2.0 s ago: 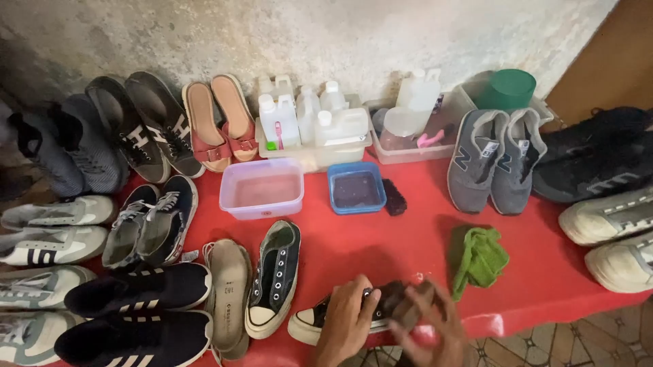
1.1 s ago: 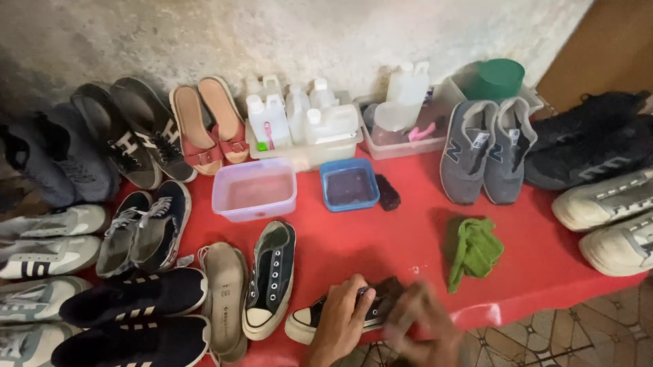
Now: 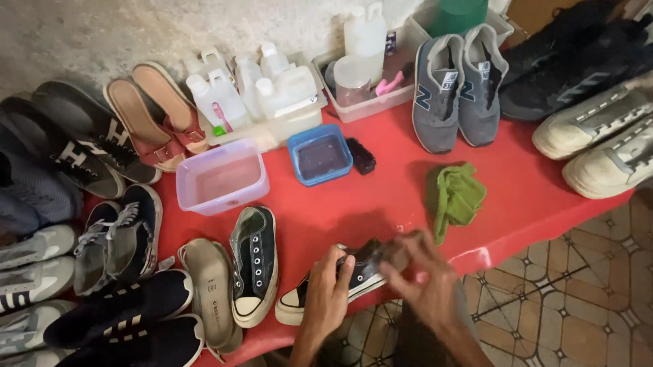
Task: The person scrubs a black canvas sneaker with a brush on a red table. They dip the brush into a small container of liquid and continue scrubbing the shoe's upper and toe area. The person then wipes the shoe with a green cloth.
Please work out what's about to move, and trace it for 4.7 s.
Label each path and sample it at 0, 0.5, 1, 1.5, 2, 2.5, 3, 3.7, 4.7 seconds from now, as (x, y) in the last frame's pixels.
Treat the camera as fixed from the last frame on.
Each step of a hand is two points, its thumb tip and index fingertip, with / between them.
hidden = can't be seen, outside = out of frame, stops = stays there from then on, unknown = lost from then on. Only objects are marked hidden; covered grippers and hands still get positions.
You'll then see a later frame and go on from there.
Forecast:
wooden shoe brush: (393, 257) (381, 267) (380, 274) (381, 279) (380, 281) (386, 267) (393, 259) (379, 278) (392, 263)
right hand: (382, 275)/(386, 258) (367, 290)/(377, 255) (368, 297)/(376, 260) (370, 294)/(376, 265) (372, 293)/(378, 269) (373, 286)/(384, 254) (385, 273)/(393, 246) (367, 296)/(372, 264) (382, 283)/(386, 250)

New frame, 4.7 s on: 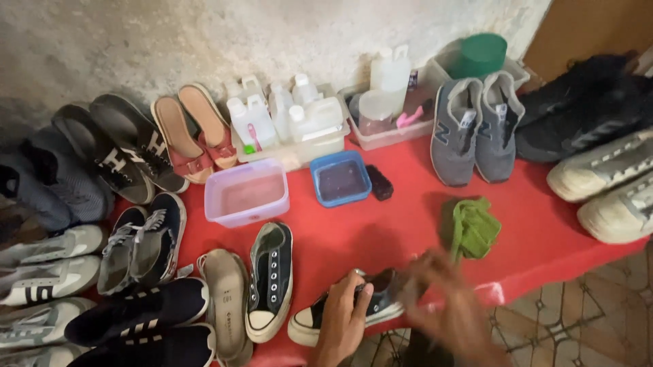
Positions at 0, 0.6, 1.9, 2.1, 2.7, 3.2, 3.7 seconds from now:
wooden shoe brush: (409, 285) (399, 296) (411, 285) (395, 307) (392, 310) (400, 299) (406, 292)
right hand: (399, 304)/(404, 272) (393, 310)/(389, 282) (388, 311)/(405, 308) (394, 310)/(392, 295) (389, 330)/(385, 301) (395, 301)/(396, 293) (398, 308)/(401, 274)

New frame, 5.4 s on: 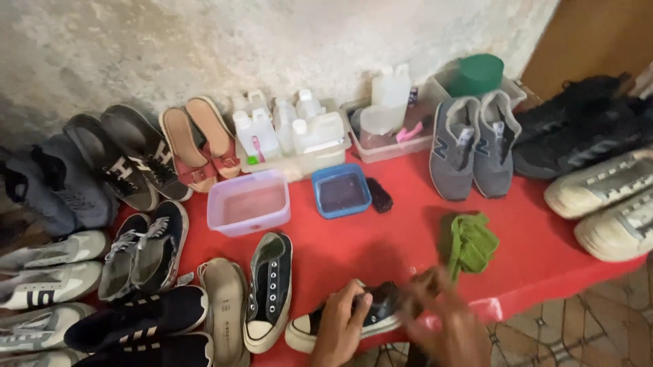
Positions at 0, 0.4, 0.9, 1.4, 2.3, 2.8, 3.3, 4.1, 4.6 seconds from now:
wooden shoe brush: (414, 297) (386, 318) (396, 311) (416, 291) (406, 300) (415, 285) (404, 311) (384, 324) (400, 310)
right hand: (396, 325)/(399, 288) (389, 333)/(384, 315) (394, 317)/(401, 297) (394, 313)/(405, 290) (395, 320)/(398, 284) (394, 313)/(396, 287) (399, 332)/(397, 298) (392, 318)/(389, 297) (393, 327)/(391, 294)

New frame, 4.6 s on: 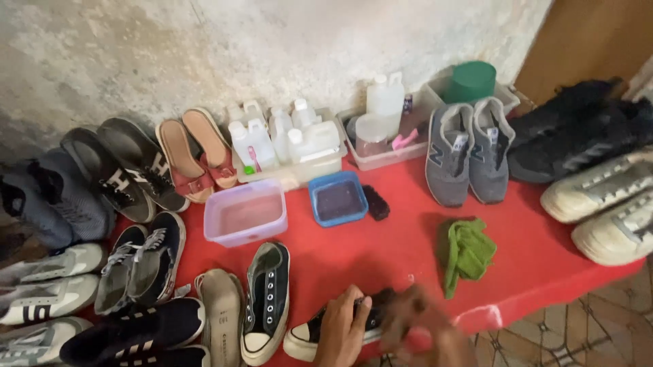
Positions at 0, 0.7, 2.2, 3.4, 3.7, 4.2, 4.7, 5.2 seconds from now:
wooden shoe brush: (399, 317) (399, 307) (410, 297) (405, 310) (401, 305) (410, 298) (398, 311) (382, 317)
right hand: (392, 334)/(390, 301) (387, 333)/(393, 296) (389, 318)/(400, 286) (398, 326)/(392, 294) (397, 325)/(395, 294) (394, 314)/(392, 304) (389, 316)/(392, 302) (380, 333)/(377, 310)

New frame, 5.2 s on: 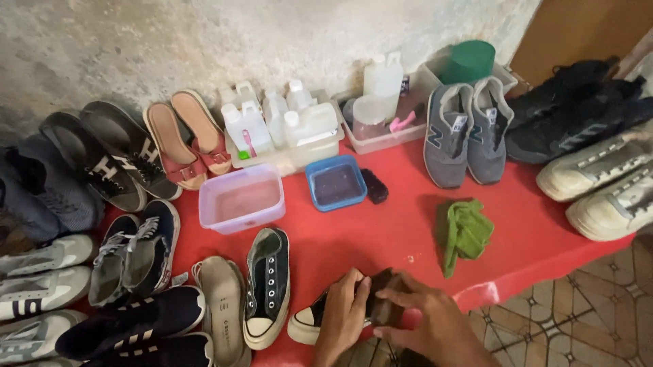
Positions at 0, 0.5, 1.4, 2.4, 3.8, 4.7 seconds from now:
wooden shoe brush: (386, 303) (405, 293) (392, 304) (410, 280) (414, 277) (410, 284)
right hand: (385, 319)/(381, 296) (391, 314)/(398, 281) (387, 321)/(388, 300) (394, 300)/(393, 290) (410, 271)/(410, 271) (401, 303)/(405, 273)

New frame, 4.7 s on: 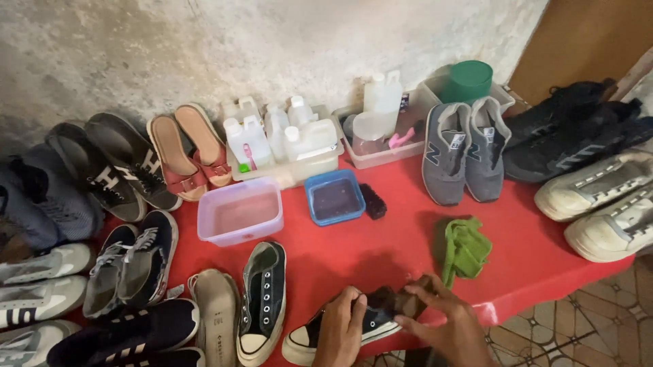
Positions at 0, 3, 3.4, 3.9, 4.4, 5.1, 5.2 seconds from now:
black canvas sneaker with white toe cap: (342, 328) (350, 310) (352, 314) (353, 322) (341, 320) stops
wooden shoe brush: (409, 302) (412, 252) stops
green cloth: (465, 248) (465, 248) (455, 249) (402, 296) (386, 315) (385, 310) (388, 309)
left hand: (363, 294)/(362, 308) (352, 293)/(349, 301) (351, 296)/(347, 305) (353, 298)/(351, 311) (361, 283)/(354, 299) stops
right hand: (399, 321)/(404, 290) (496, 268)/(498, 244) (451, 250)/(472, 228) (407, 290)/(398, 276) (378, 324)/(370, 314) (399, 318)/(386, 309) (396, 311)/(385, 308)

